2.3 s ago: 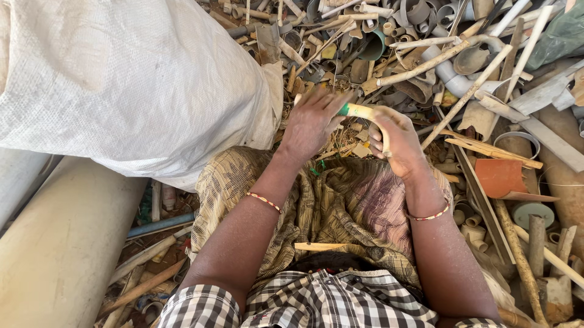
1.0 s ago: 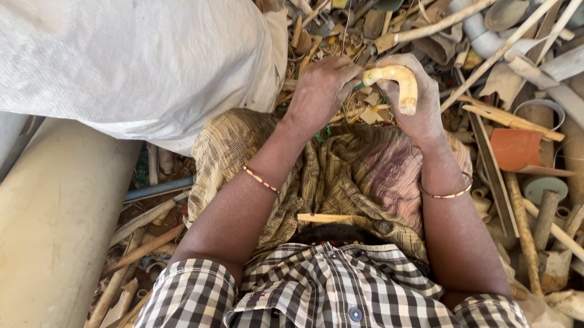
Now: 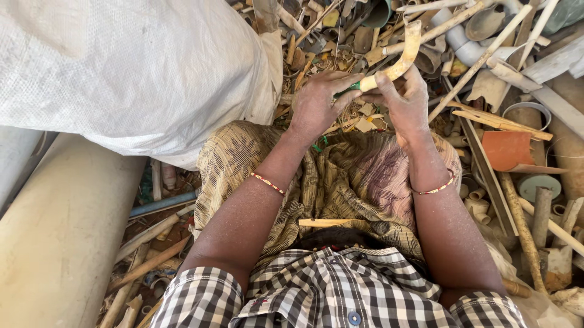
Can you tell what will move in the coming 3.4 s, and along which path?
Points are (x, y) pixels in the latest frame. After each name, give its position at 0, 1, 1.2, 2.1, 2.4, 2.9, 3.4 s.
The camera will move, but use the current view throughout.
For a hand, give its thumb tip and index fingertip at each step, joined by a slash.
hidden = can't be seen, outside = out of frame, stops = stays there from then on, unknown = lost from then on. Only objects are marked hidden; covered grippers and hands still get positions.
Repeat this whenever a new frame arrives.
bent cream plastic pipe: (388, 75) (400, 74) (400, 74) (402, 70) (395, 85) (407, 68) (374, 93)
green tape: (354, 87) (383, 79) (388, 77) (383, 79) (381, 99) (385, 75) (349, 103)
left hand: (361, 95)/(361, 75) (358, 106)/(354, 106) (347, 96)/(349, 93) (364, 105)/(363, 112) (339, 87)/(339, 88) (365, 133)/(362, 133) (285, 52)/(293, 56)
right hand: (381, 73)/(382, 65) (423, 59)/(414, 65) (432, 58)/(416, 63) (430, 61)/(417, 58) (415, 69)/(403, 66) (422, 67)/(422, 59) (389, 80)/(385, 76)

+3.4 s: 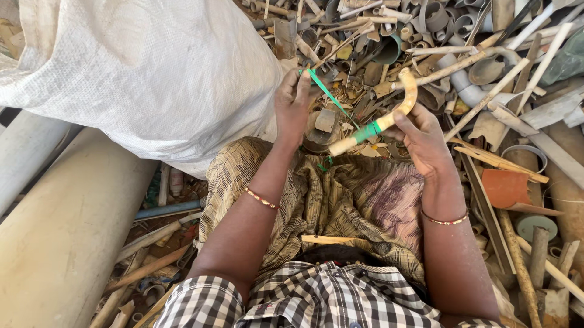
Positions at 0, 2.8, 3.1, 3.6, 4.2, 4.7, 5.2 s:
bent cream plastic pipe: (385, 121) (456, 139) (443, 127) (379, 103) (372, 100) (379, 100) (380, 100)
green tape: (361, 128) (438, 137) (420, 126) (356, 106) (349, 106) (357, 107) (359, 111)
left hand: (308, 77)/(315, 81) (147, 209)/(154, 204) (232, 151)/(232, 143) (324, 87)/(328, 81) (346, 119)/(345, 109) (351, 113)/(351, 102) (348, 107)/(351, 117)
right hand: (400, 111)/(396, 107) (487, 157)/(490, 143) (460, 134)/(472, 117) (384, 104)/(386, 94) (376, 103)/(377, 89) (374, 104)/(371, 101) (375, 100)/(370, 103)

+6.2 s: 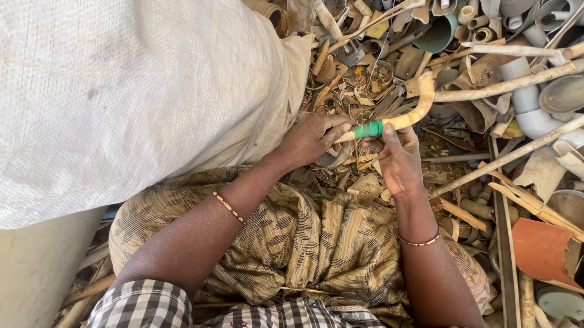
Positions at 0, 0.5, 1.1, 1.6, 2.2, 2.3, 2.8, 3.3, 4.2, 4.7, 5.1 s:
bent cream plastic pipe: (396, 123) (385, 123) (391, 128) (382, 129) (379, 134) (377, 134) (390, 129) (378, 130) (361, 128) (362, 129) (383, 129)
green tape: (368, 130) (360, 129) (359, 137) (351, 133) (352, 136) (350, 139) (363, 126) (351, 122) (348, 114) (350, 113) (371, 112)
left hand: (349, 129)/(353, 127) (351, 132)/(355, 125) (356, 146)/(359, 132) (355, 144)/(359, 123) (350, 138)/(351, 131) (348, 138)/(350, 128) (348, 147)/(343, 144) (359, 142)/(358, 136) (350, 146)/(345, 134) (349, 131)/(347, 133) (353, 133)/(360, 130)
right hand: (389, 126)/(383, 121) (397, 123)/(383, 119) (380, 127)/(379, 123) (375, 132)/(372, 125) (361, 136)/(362, 130) (359, 138)/(359, 132) (395, 122)/(391, 125) (386, 126)/(379, 129) (360, 138)/(370, 123) (365, 135)/(362, 135) (399, 124)/(377, 136)

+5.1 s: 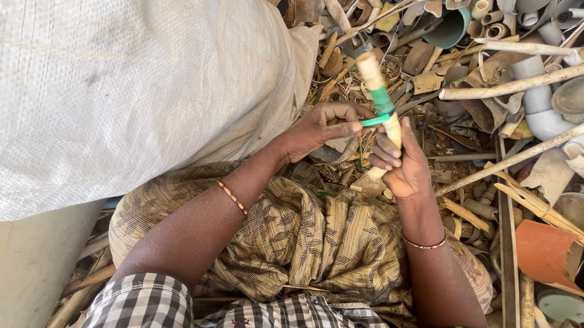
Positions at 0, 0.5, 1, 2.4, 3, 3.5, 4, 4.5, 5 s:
bent cream plastic pipe: (391, 125) (367, 166) (398, 115) (388, 117) (371, 126) (378, 129) (375, 153) (394, 158) (370, 158)
green tape: (380, 108) (349, 161) (377, 102) (361, 107) (350, 107) (358, 110) (360, 129) (370, 121) (346, 137)
black tape: (386, 110) (389, 107) (391, 104) (377, 109) (361, 116) (371, 119) (369, 142) (386, 138) (355, 148)
left hand: (360, 128)/(367, 126) (342, 93)/(342, 101) (357, 111)/(346, 119) (345, 124)/(338, 110) (354, 117)/(343, 130) (361, 127)/(360, 123) (355, 146)/(348, 152) (346, 121)/(341, 124) (338, 114)/(343, 113)
right hand: (408, 121)/(385, 132) (376, 156)/(366, 169) (415, 115)/(393, 129) (388, 127)/(393, 123) (363, 134)/(380, 125) (371, 128)/(376, 129) (388, 139)/(367, 141) (408, 143)/(381, 160) (359, 164)/(364, 171)

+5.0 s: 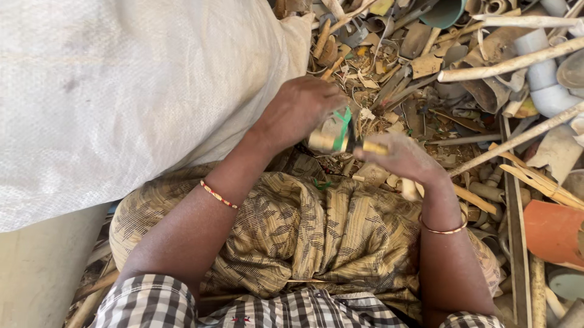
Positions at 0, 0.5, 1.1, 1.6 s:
bent cream plastic pipe: (370, 148) (390, 115) (368, 147) (418, 111)
green tape: (343, 128) (359, 106) (332, 119) (344, 102)
black tape: (354, 138) (377, 109) (349, 137) (391, 105)
left hand: (334, 105)/(339, 104) (353, 103)/(350, 119) (339, 84)/(346, 90) (353, 92)/(342, 107)
right hand: (359, 154)/(365, 161) (393, 108)/(384, 118) (360, 153)/(361, 157) (427, 97)/(404, 111)

